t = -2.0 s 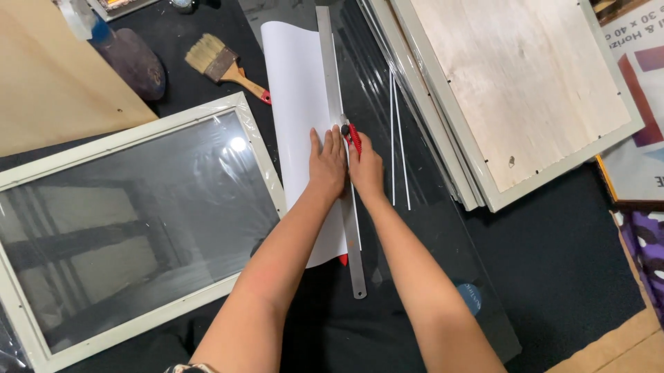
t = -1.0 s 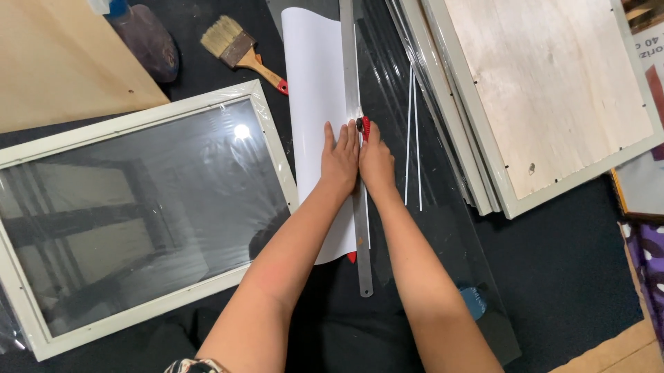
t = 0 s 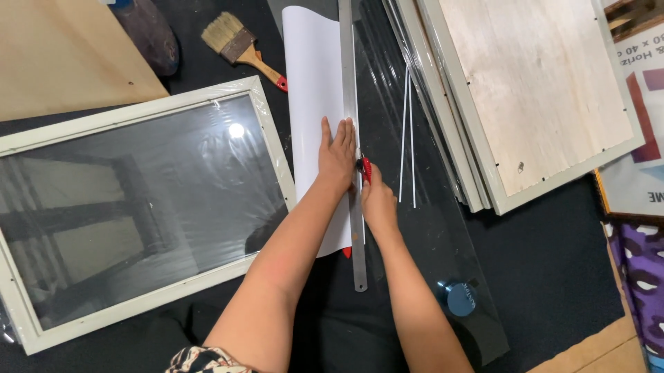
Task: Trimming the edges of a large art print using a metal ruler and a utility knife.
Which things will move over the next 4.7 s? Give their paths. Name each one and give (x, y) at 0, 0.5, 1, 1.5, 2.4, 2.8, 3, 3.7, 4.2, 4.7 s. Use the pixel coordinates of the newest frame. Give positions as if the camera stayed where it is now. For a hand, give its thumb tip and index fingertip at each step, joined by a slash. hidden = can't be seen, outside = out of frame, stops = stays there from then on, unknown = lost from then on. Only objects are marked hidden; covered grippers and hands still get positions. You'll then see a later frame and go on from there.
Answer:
red utility knife: (366, 169) (364, 139) (364, 140) (365, 157) (363, 179) (364, 191) (364, 197) (375, 206) (363, 148) (363, 149)
right hand: (367, 183)/(369, 166) (361, 153)/(366, 132) (363, 152)/(366, 134) (364, 170)/(366, 153) (363, 194)/(365, 176) (364, 207)/(366, 188) (365, 213)/(368, 194) (372, 220)/(377, 201) (361, 162)/(365, 143) (362, 162)/(365, 142)

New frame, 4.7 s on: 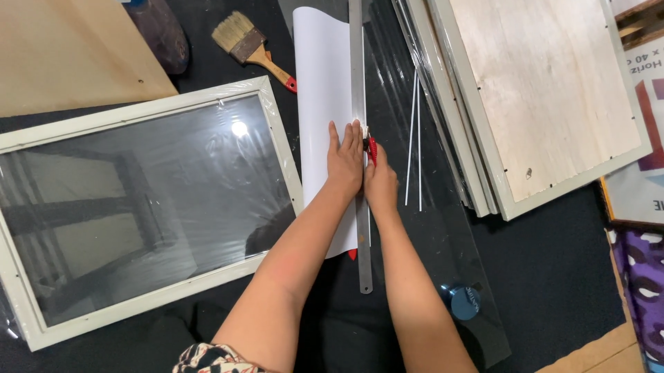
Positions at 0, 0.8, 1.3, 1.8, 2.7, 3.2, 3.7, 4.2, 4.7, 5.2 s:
red utility knife: (371, 149) (372, 212) (379, 212) (387, 214) (386, 199) (386, 200) (386, 201) (386, 201) (379, 190) (375, 190)
left hand: (361, 161)/(361, 135) (351, 174)/(362, 136) (357, 173)/(364, 155) (357, 215)/(367, 165) (357, 208)/(369, 165) (357, 207)/(369, 166) (357, 206)/(369, 166) (356, 208)/(369, 167) (360, 197)/(367, 167) (363, 194)/(368, 165)
right hand: (370, 162)/(373, 143) (372, 227)/(376, 208) (378, 225)/(381, 208) (380, 223)/(387, 203) (371, 221)/(391, 192) (372, 222)/(390, 193) (373, 222)/(391, 193) (372, 222)/(391, 193) (375, 199)/(382, 180) (374, 202)/(379, 184)

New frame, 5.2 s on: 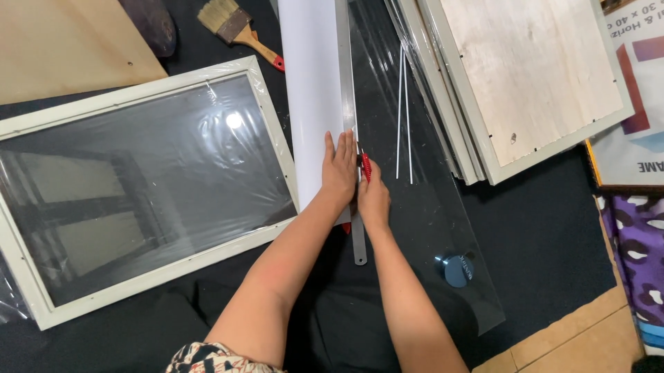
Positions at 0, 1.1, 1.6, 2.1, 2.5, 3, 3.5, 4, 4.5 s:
red utility knife: (365, 166) (364, 174) (365, 173) (366, 187) (366, 195) (366, 206) (368, 221) (368, 234) (369, 235)
left hand: (353, 171)/(356, 142) (351, 169)/(356, 142) (351, 169)/(356, 142) (351, 173)/(357, 143) (350, 181)/(358, 145) (350, 176)/(357, 145) (349, 186)/(356, 145) stops
right hand: (364, 177)/(368, 160) (364, 186)/(367, 169) (363, 184)/(368, 166) (365, 199)/(368, 181) (367, 208)/(369, 189) (368, 220)/(371, 203) (370, 234)/(371, 219) (371, 247)/(373, 234) (372, 250)/(375, 237)

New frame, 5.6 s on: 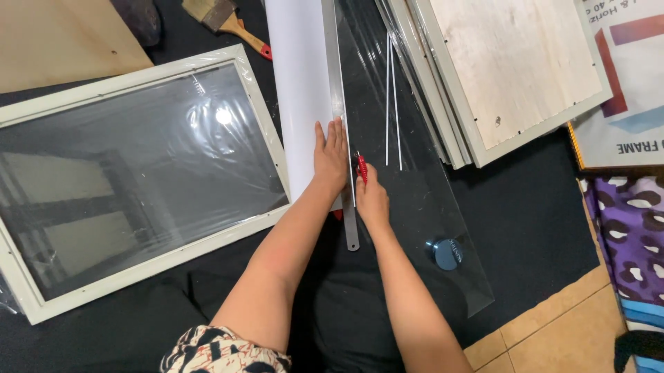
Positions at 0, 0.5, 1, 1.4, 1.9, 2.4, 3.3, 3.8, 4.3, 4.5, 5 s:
red utility knife: (362, 169) (359, 170) (357, 181) (361, 209) (362, 219) (363, 228) (366, 162) (366, 163) (369, 167) (371, 169) (361, 176)
right hand: (362, 178)/(364, 166) (358, 180)/(361, 168) (360, 194)/(361, 182) (364, 221)/(365, 209) (367, 232)/(368, 222) (367, 240)/(369, 230) (354, 175)/(367, 159) (355, 175)/(366, 159) (356, 186)/(370, 161) (360, 183)/(373, 164) (359, 185)/(363, 177)

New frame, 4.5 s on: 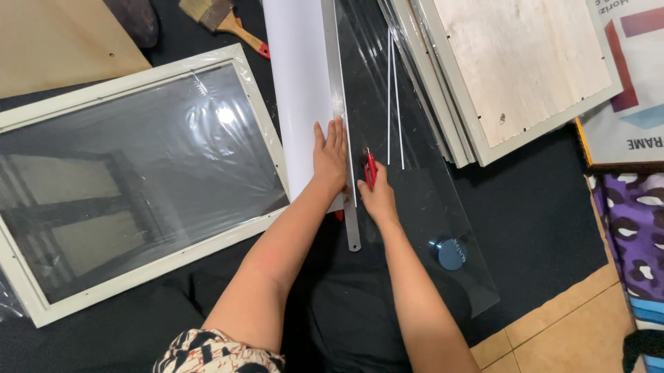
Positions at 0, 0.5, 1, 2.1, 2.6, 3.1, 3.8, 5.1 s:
red utility knife: (370, 168) (360, 175) (357, 175) (361, 221) (372, 210) (408, 173) (370, 148) (354, 127)
left hand: (336, 167)/(347, 128) (339, 159)/(346, 129) (338, 162)/(346, 128) (339, 168)/(346, 125) (337, 163)/(347, 125) (338, 164)/(346, 125) (344, 167)/(343, 122) (342, 140)/(344, 127)
right hand: (360, 182)/(373, 163) (359, 184)/(363, 176) (358, 187)/(361, 177) (364, 234)/(367, 228) (370, 221)/(378, 214) (395, 185)/(413, 170) (353, 168)/(374, 147) (354, 139)/(357, 133)

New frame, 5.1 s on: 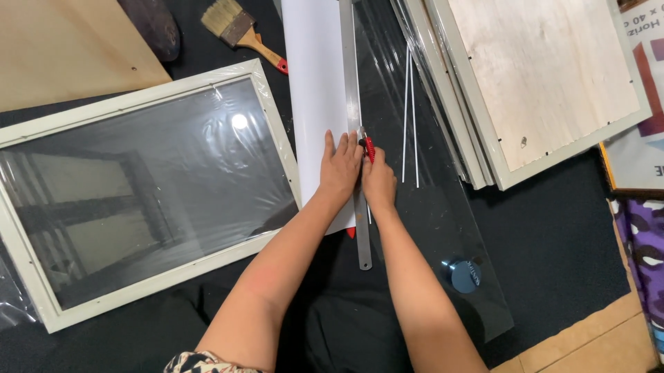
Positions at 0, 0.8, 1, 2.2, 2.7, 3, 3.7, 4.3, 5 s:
red utility knife: (368, 147) (369, 148) (370, 150) (376, 174) (375, 151) (376, 148) (374, 53) (374, 56) (373, 50)
left hand: (356, 160)/(358, 147) (362, 160)/(357, 149) (359, 159)/(357, 149) (352, 179)/(357, 148) (357, 121)/(358, 122) (346, 111)/(350, 65) (343, 87)/(349, 64) stops
right hand: (368, 159)/(371, 153) (369, 161)/(373, 158) (369, 161)/(374, 157) (369, 183)/(381, 171) (359, 174)/(380, 154) (359, 171)/(382, 150) (356, 80)/(379, 55) (361, 78)/(380, 55) (370, 59)/(376, 53)

